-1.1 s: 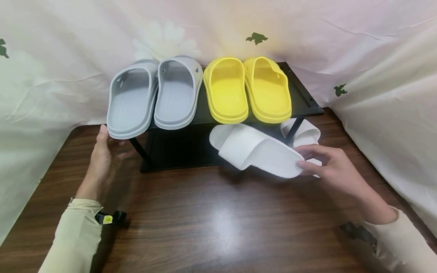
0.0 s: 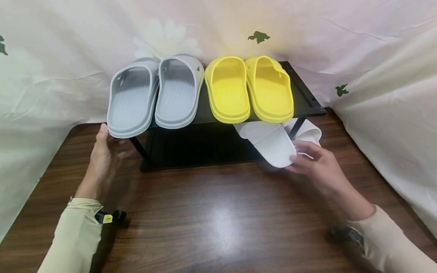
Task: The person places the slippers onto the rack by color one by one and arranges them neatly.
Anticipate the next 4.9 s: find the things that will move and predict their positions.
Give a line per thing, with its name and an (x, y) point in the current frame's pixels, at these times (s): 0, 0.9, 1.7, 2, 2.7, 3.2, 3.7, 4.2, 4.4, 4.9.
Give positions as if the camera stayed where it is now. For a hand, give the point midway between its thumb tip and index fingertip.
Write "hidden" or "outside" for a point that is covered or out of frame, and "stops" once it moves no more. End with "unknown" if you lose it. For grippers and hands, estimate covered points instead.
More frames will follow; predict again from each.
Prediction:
right hand: (294, 151) (286, 147) (286, 149) (284, 149) (281, 151) (291, 150) (316, 156) (327, 163) (328, 166) (339, 158)

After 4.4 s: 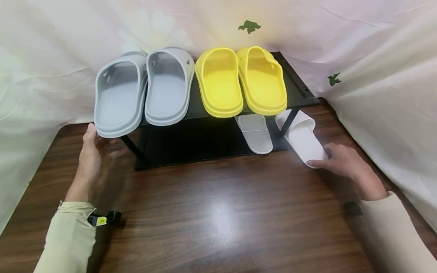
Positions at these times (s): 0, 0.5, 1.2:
right hand: (322, 157) (333, 148) unknown

